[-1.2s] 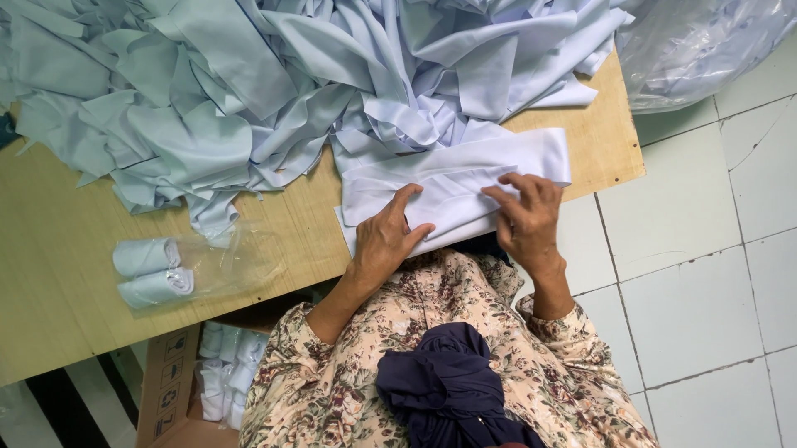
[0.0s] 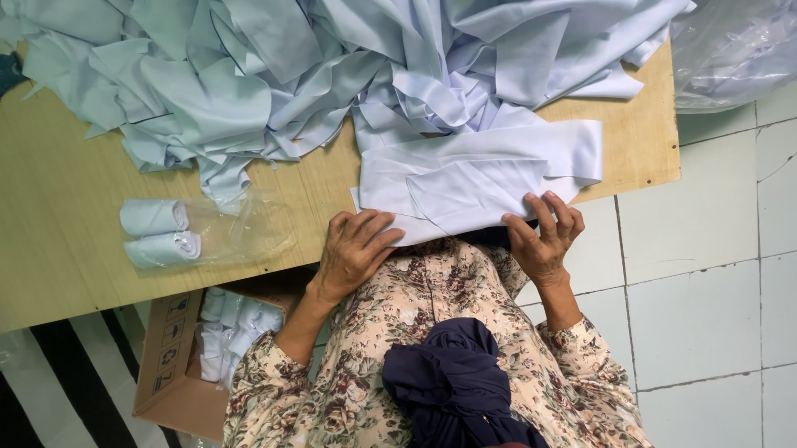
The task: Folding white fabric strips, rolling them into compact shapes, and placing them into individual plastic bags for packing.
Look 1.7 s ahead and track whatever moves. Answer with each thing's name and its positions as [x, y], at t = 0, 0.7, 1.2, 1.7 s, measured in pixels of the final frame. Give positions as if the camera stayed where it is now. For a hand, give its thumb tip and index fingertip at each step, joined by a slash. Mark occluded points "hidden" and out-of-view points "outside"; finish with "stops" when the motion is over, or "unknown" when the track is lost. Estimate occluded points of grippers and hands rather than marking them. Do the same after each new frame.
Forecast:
left hand: [396, 242]/[403, 230] [380, 224]/[382, 219] [374, 191]/[367, 171] [378, 188]/[365, 178]
right hand: [511, 213]/[504, 215] [516, 200]/[521, 197] [530, 160]/[533, 149] [563, 152]/[569, 123]

